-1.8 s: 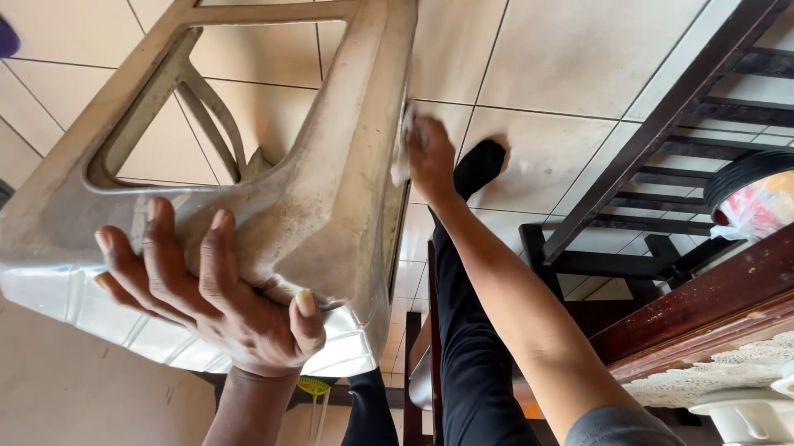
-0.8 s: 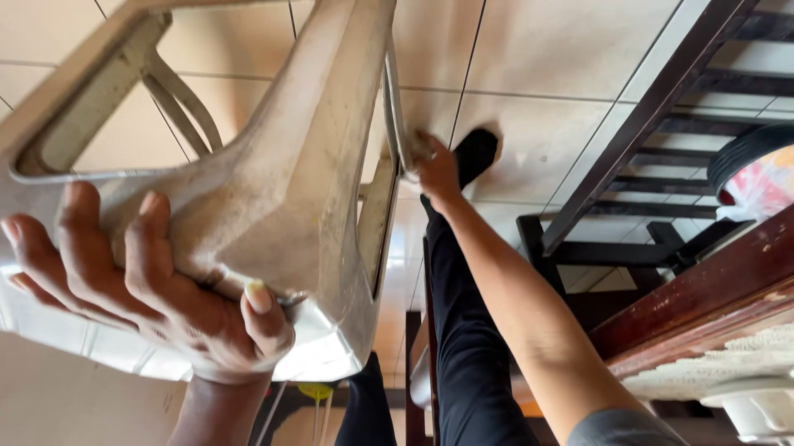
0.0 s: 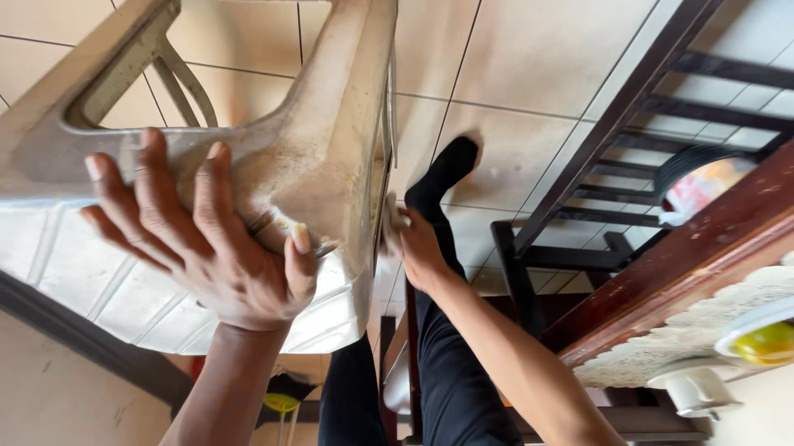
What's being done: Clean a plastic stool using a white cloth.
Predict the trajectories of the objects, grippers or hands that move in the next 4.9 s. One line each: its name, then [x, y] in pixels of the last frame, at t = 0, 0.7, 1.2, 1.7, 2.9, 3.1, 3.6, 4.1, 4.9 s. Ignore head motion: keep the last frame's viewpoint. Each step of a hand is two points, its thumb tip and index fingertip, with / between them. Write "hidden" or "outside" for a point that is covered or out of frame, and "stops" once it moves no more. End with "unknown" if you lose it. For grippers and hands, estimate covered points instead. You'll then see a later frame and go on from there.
off-white plastic stool: [236, 173] [68, 234] [59, 226] [58, 201] [86, 147] outside outside outside outside
white cloth: [392, 227] [247, 73] [216, 188] [302, 11] [380, 89] [379, 124] [322, 192] outside outside
left hand: [292, 222]/[211, 144] [245, 230]/[162, 145] [247, 240]/[174, 148] [246, 220]/[175, 134] outside outside outside unknown
right hand: [398, 220]/[394, 206] [300, 72]/[272, 38] [284, 259]/[260, 145] [327, 32]/outside [353, 91]/[346, 104] [378, 109]/[354, 120] [359, 239]/[371, 164] [44, 178]/outside outside

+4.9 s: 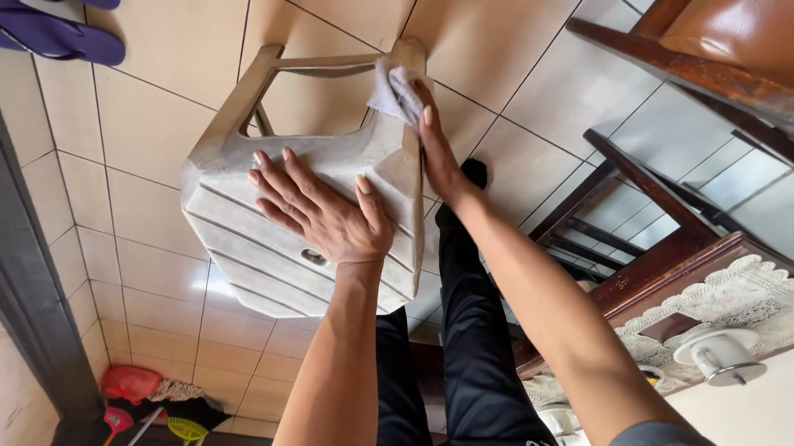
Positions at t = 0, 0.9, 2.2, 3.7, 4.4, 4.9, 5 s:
off-white plastic stool: [310, 180] [336, 161] [328, 136] [352, 141] [369, 158] [354, 165] [344, 171]
white cloth: [397, 93] [391, 148] [390, 92] [428, 159] [430, 187] [423, 241] [423, 212]
left hand: [357, 174]/[280, 152] [366, 174]/[290, 149] [364, 169]/[291, 143] [368, 179]/[301, 147] [369, 188]/[305, 152] [367, 179]/[297, 152] [364, 182]/[294, 156]
right hand: [430, 119]/[413, 86] [423, 161]/[408, 116] [430, 109]/[388, 115] [430, 159]/[433, 144] [433, 196]/[431, 176] [429, 229]/[426, 211] [428, 216]/[424, 197]

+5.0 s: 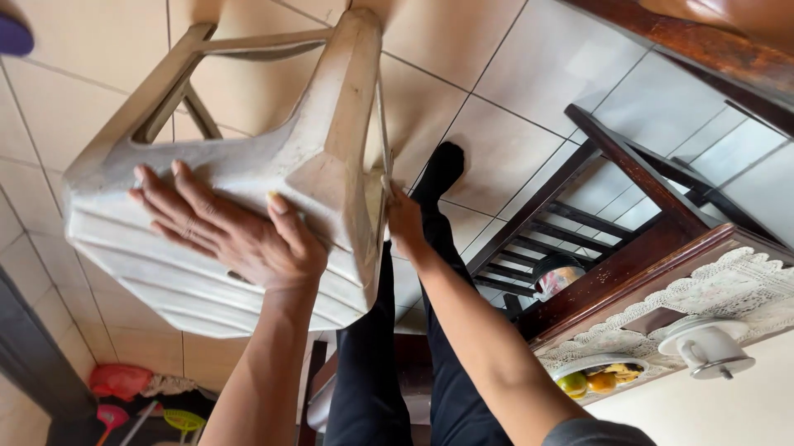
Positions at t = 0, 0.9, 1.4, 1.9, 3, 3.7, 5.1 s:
off-white plastic stool: [242, 180] [183, 200] [183, 196] [147, 229] [95, 212] [46, 175] [58, 149]
white cloth: [387, 204] [320, 76] [274, 79] [251, 187] [11, 131] [214, 68] [209, 42]
left hand: [268, 193]/[171, 165] [265, 187]/[154, 166] [272, 187]/[164, 162] [131, 215]/[50, 196] [89, 202]/[33, 198] [30, 206]/outside [77, 203]/[39, 201]
right hand: [392, 210]/[387, 188] [338, 87]/[297, 83] [299, 134]/[300, 71] [250, 257]/[274, 148] [2, 240]/[29, 148] [210, 133]/[242, 86] [176, 21]/[217, 23]

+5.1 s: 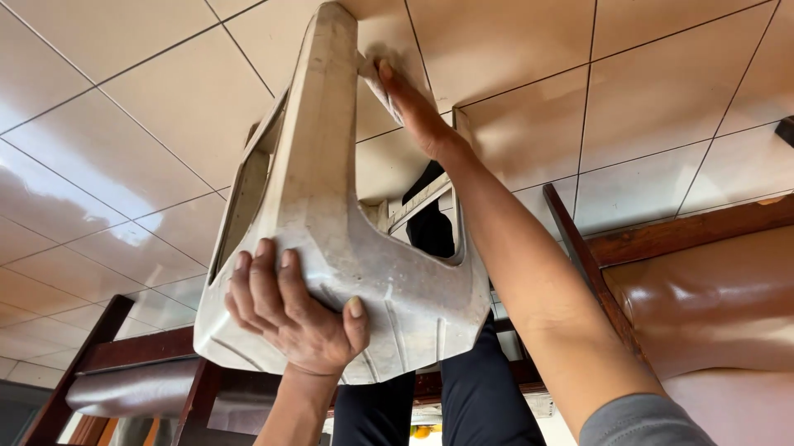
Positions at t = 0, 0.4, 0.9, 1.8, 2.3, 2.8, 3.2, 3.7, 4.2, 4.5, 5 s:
off-white plastic stool: [341, 223] [310, 225] [307, 209] [272, 227] [226, 275] [233, 264] [237, 291] [223, 334] [256, 325] [259, 323] [271, 324]
white cloth: [382, 89] [372, 87] [258, 110] [279, 26] [183, 219] [280, 24] [198, 177] [211, 330] [167, 333] [188, 311] [161, 341]
left hand: [350, 296]/[282, 254] [348, 294]/[286, 250] [352, 293]/[290, 251] [343, 307]/[303, 258] [322, 304]/[288, 253] [332, 309]/[301, 252] [332, 307]/[288, 256] [324, 339]/[263, 286] [187, 371]/[150, 359] [205, 341]/[150, 272] [185, 357]/[177, 313]
right hand: [392, 75]/[387, 66] [366, 54]/[357, 61] [341, 155]/[283, 144] [271, 14]/[286, 45] [218, 253]/[230, 215] [282, 16]/[290, 33] [237, 190]/[240, 182] [212, 445]/[243, 321] [321, 352]/[361, 296] [318, 335]/[356, 288] [329, 331]/[368, 284]

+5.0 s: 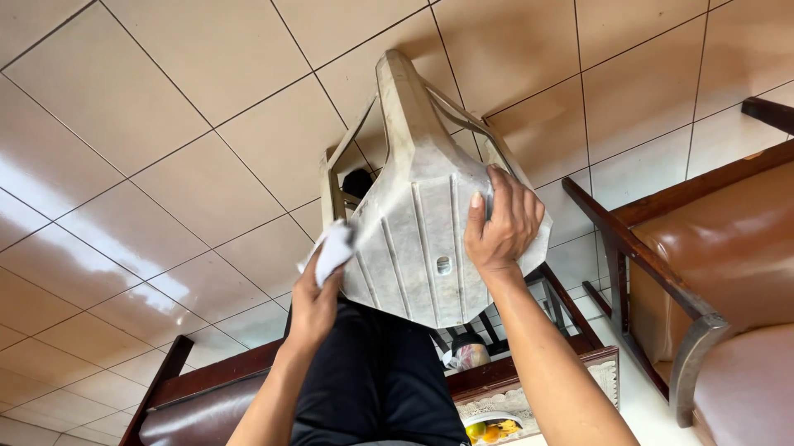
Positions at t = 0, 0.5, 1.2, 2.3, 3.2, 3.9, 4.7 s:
off-white plastic stool: [428, 204] [423, 199] [390, 169] [410, 164] [440, 172] [415, 189] [411, 186]
white cloth: [330, 251] [406, 163] [324, 173] [381, 73] [381, 70] [425, 112] [330, 231]
left hand: [348, 262]/[339, 231] [400, 195]/[387, 150] [327, 177]/[326, 175] [384, 87]/[387, 73] [383, 78]/[383, 83] [428, 131]/[421, 96] [340, 250]/[334, 223]
right hand: [476, 192]/[493, 165] [471, 192]/[488, 166] [457, 184]/[475, 158] [461, 185]/[479, 161] [470, 186]/[485, 162] stops

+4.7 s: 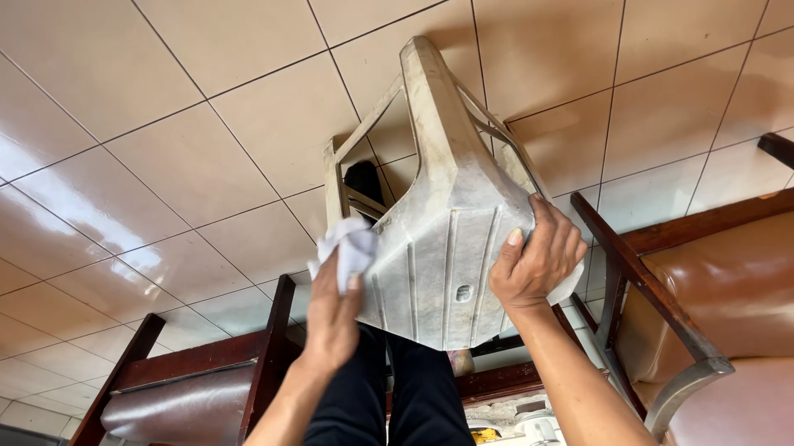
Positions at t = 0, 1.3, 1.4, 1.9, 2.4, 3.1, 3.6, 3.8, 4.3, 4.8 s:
off-white plastic stool: [449, 211] [422, 203] [417, 198] [415, 192] [420, 190] [469, 193] [469, 202] [468, 215] [464, 232] [490, 253]
white cloth: [347, 250] [339, 203] [337, 176] [326, 142] [325, 152] [472, 147] [426, 94] [502, 156] [354, 289] [430, 237]
left hand: [358, 275]/[352, 241] [337, 224]/[341, 205] [337, 190]/[339, 177] [329, 150]/[330, 149] [352, 143]/[354, 134] [470, 154]/[473, 133] [499, 134]/[490, 130] [506, 187]/[503, 172] [395, 324]/[405, 292] [469, 271]/[470, 237]
right hand: [518, 227]/[536, 197] [503, 224]/[525, 191] [499, 220]/[520, 190] [493, 219]/[513, 194] [499, 220]/[521, 192] [522, 217]/[539, 184] [516, 218]/[535, 186] [517, 222]/[537, 188] [517, 229]/[538, 196] [529, 233]/[545, 199]

